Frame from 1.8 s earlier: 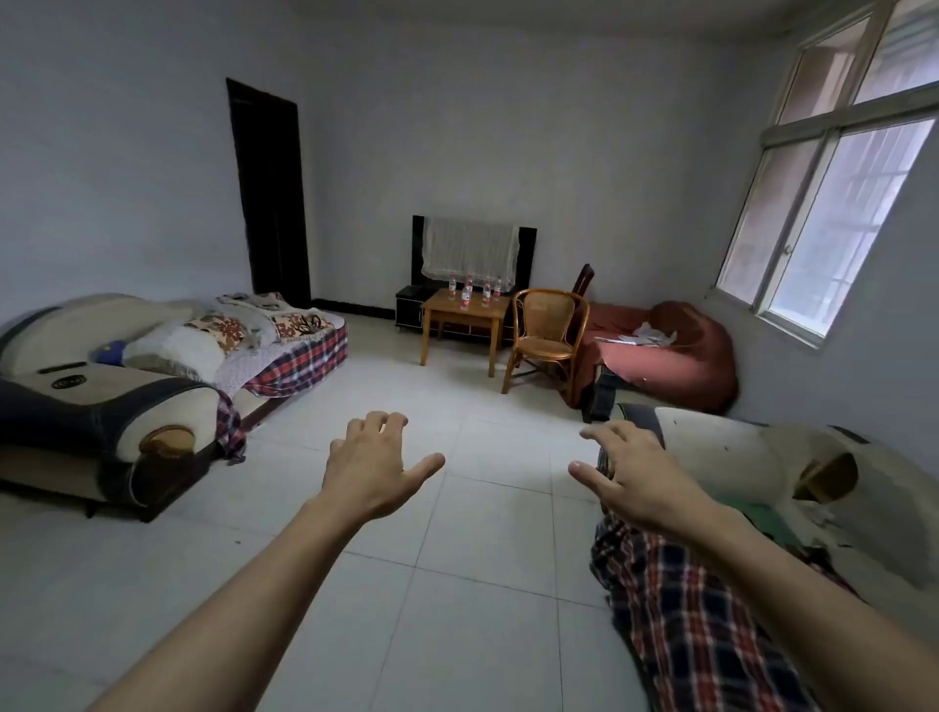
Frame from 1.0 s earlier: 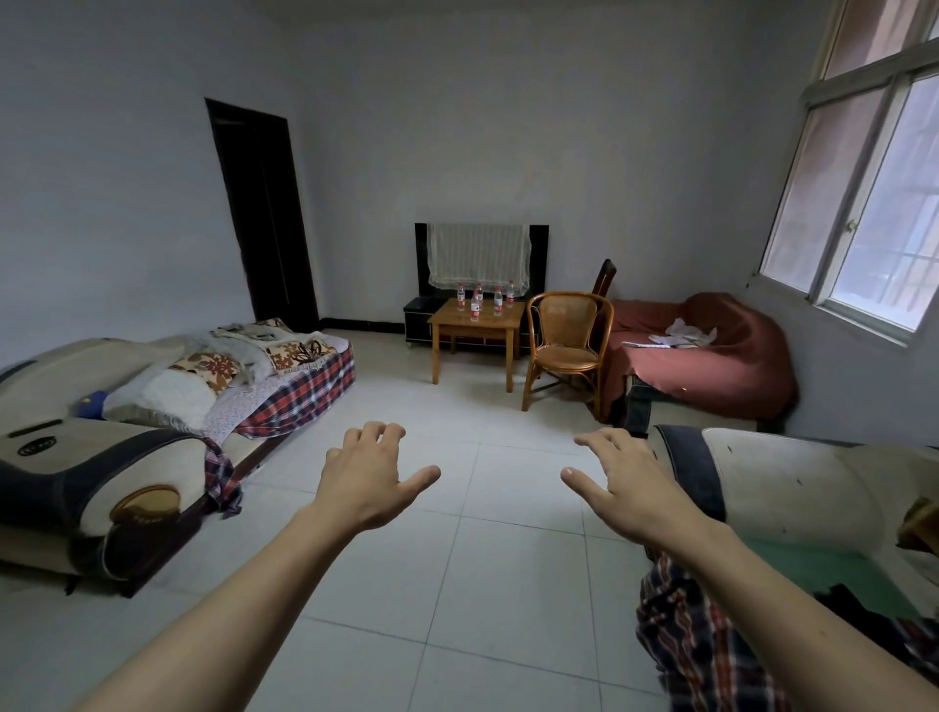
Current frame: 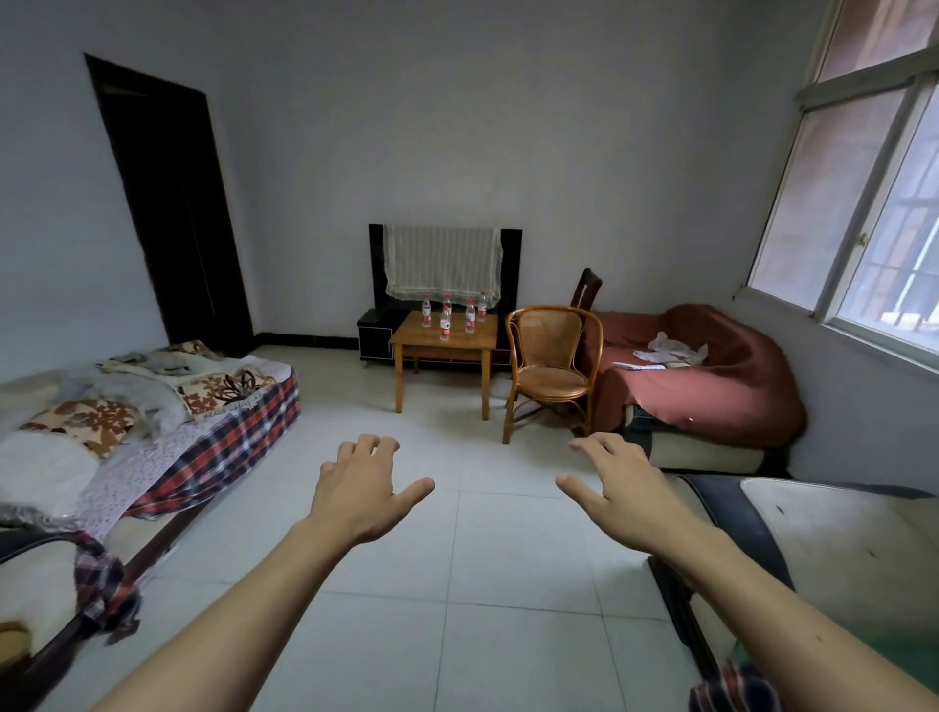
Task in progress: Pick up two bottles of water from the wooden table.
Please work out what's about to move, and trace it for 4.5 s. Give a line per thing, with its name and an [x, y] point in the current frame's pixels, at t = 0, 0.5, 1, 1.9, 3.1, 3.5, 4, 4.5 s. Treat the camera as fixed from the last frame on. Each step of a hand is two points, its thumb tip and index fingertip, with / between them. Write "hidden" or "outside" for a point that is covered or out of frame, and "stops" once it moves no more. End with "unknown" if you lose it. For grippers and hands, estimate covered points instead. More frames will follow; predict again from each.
left hand: [430, 475]/[397, 441] [445, 372]/[422, 357] [418, 325]/[403, 318] [433, 288]/[422, 285] [430, 279]/[422, 278] [435, 281]/[429, 281] [441, 294]/[437, 296] [448, 315]/[446, 313]
right hand: [560, 472]/[570, 439] [530, 362]/[538, 347] [475, 320]/[483, 313] [473, 282]/[478, 280] [452, 279]/[457, 277] [453, 281]/[459, 282] [454, 289]/[461, 291] [459, 304]/[465, 306]

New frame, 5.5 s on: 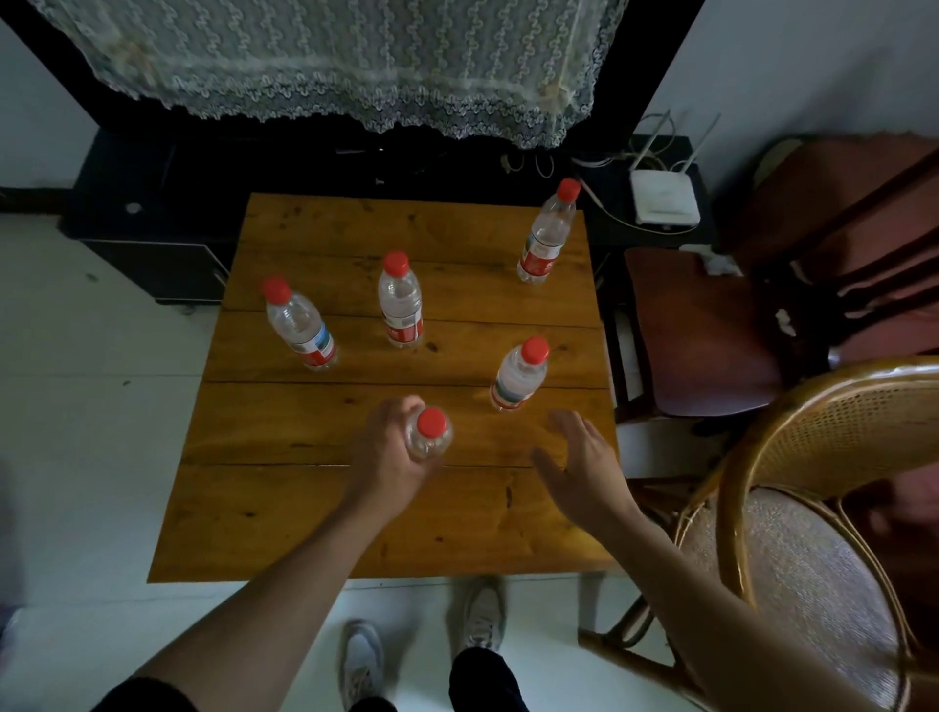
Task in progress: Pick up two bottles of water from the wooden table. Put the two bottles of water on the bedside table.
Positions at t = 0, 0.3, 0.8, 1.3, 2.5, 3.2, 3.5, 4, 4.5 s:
clear water bottle with red cap: [427, 435] [425, 422] [423, 430] [429, 431] [194, 399] outside hidden hidden hidden
clear water bottle with red cap: [519, 374] [519, 374] [519, 374] [521, 381] [435, 477] [5, 626] outside hidden hidden
left hand: [446, 451]/[420, 403] [447, 436]/[418, 394] [444, 450]/[416, 401] [452, 450]/[421, 402] [173, 510]/[56, 422] outside unknown
right hand: [530, 445]/[550, 409] [529, 416]/[558, 371] [506, 393]/[538, 353] [501, 392]/[532, 359] [372, 559]/[440, 452] outside unknown

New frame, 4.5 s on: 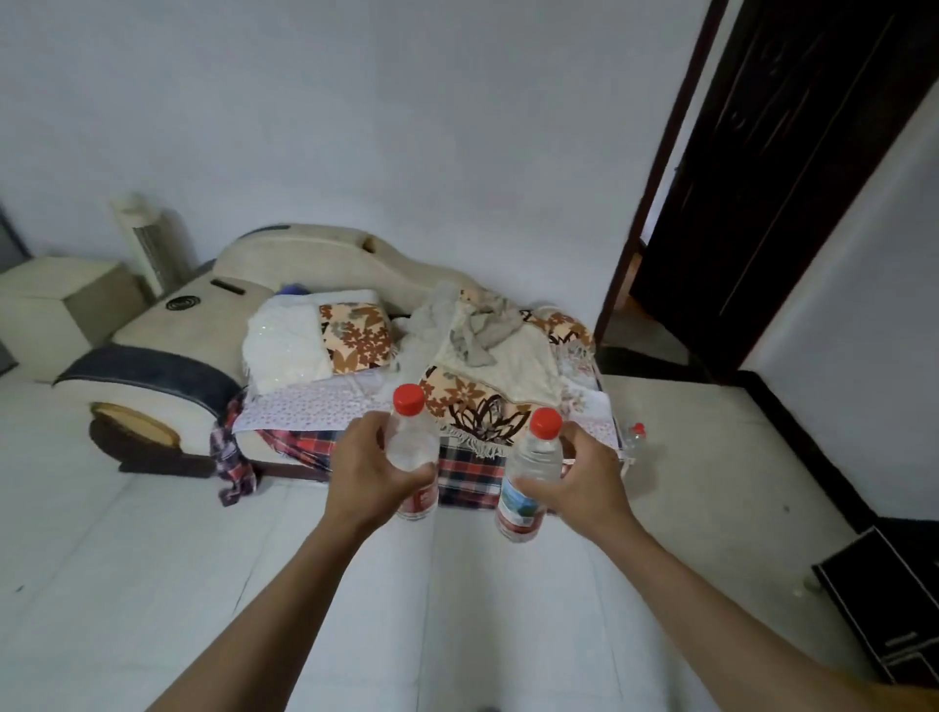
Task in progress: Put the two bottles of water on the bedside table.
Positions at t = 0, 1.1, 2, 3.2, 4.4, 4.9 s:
clear water bottle with red cap: [412, 451] [96, 336] outside outside outside outside
clear water bottle with red cap: [530, 476] [191, 311] [1, 252] outside outside outside
left hand: [435, 472]/[402, 438] [124, 336]/[79, 321] outside outside outside outside
right hand: [516, 485]/[536, 442] [181, 323]/[190, 296] outside/[1, 242] outside outside outside

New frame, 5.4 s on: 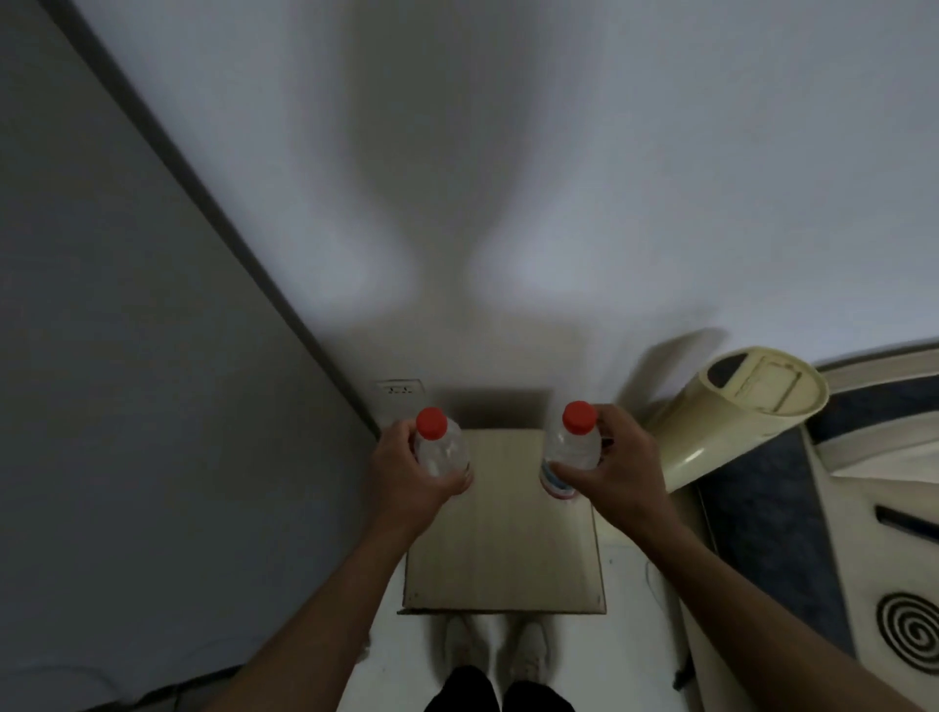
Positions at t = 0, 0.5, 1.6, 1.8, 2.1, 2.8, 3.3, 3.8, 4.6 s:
clear water bottle with red cap: [569, 451] [532, 439] [514, 434] [508, 432] [501, 432] stops
left hand: [470, 475]/[430, 436] [460, 454]/[431, 417] [466, 445]/[448, 423] [467, 441]/[447, 422] [463, 448]/[446, 423] [461, 448]/[445, 425] [457, 454]/[441, 434] [442, 414]/[416, 382] [488, 326]/[462, 286]
right hand: [547, 466]/[575, 417] [517, 457]/[540, 420] [501, 450]/[520, 421] [495, 447]/[513, 420] [490, 447]/[507, 420] [484, 447]/[503, 417] [497, 451]/[518, 422] [503, 416]/[532, 376] [613, 340]/[652, 306]

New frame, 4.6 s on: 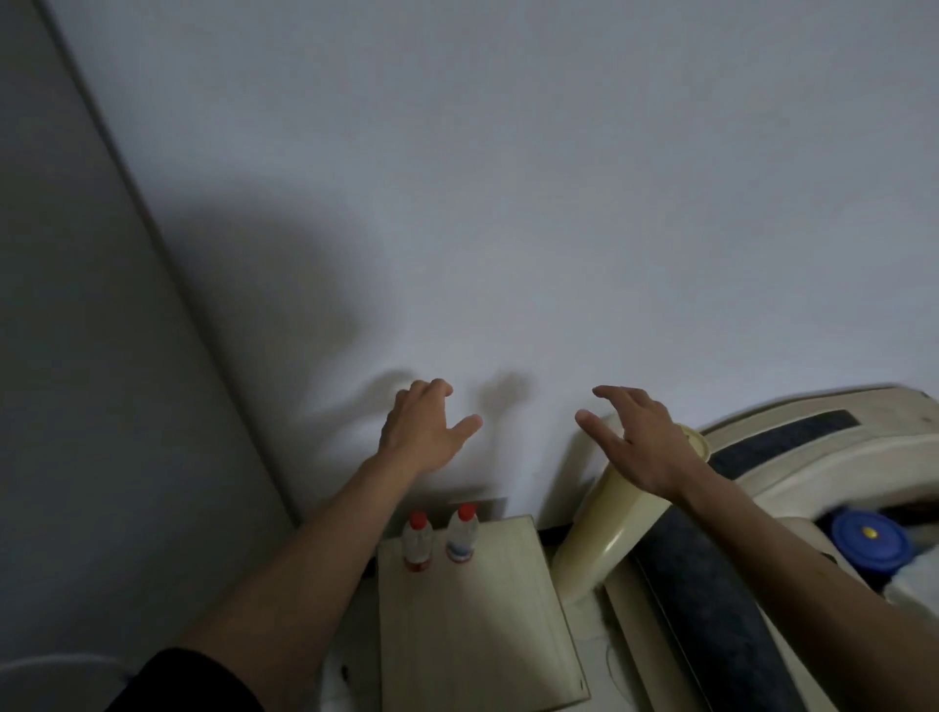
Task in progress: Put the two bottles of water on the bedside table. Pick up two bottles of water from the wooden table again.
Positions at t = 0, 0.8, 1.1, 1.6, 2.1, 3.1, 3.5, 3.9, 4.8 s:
left hand: [479, 415]/[449, 387] [656, 546]/[611, 496] [782, 598]/[733, 525] outside unknown
right hand: [580, 412]/[595, 389] [845, 562]/[810, 514] outside outside unknown

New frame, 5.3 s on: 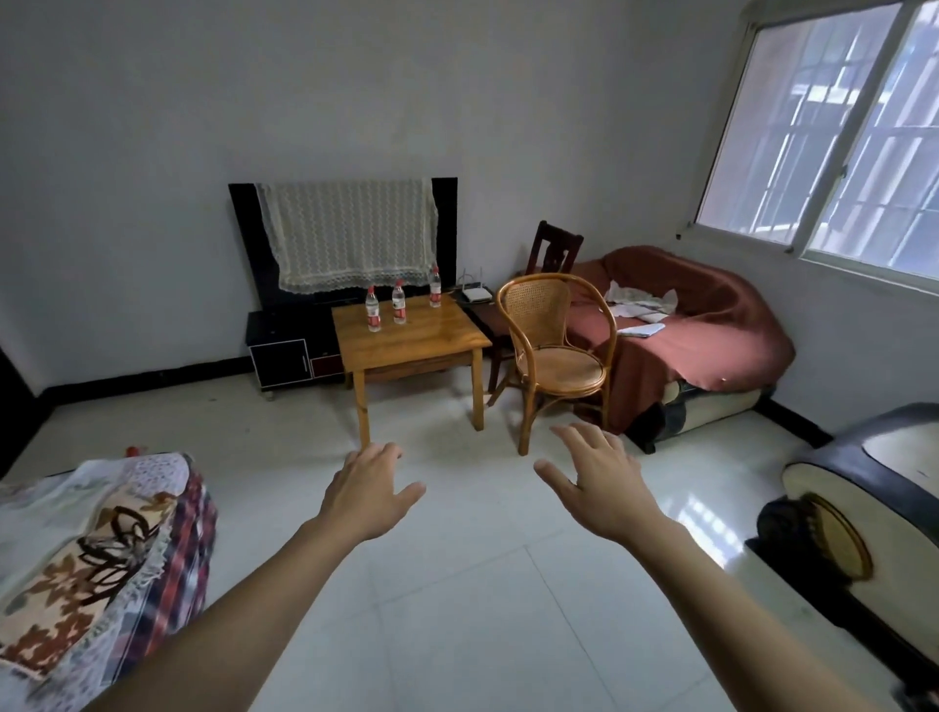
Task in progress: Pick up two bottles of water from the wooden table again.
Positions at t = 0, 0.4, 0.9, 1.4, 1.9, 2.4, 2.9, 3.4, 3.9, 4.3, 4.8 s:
left hand: [423, 478]/[402, 450] [430, 388]/[410, 371] [395, 321]/[382, 312] [405, 295]/[394, 288] [401, 273]/[391, 269] [380, 251]/[372, 249] [381, 257]/[373, 258] [377, 265]/[369, 268] [373, 281]/[363, 283] [377, 298]/[366, 296] [381, 301]/[373, 297]
right hand: [539, 459]/[552, 423] [515, 365]/[526, 346] [452, 298]/[463, 290] [447, 272]/[455, 268] [438, 255]/[445, 253] [407, 242]/[413, 238] [406, 249]/[412, 249] [400, 259]/[405, 261] [397, 273]/[401, 275] [398, 290]/[403, 289] [403, 301]/[410, 300]

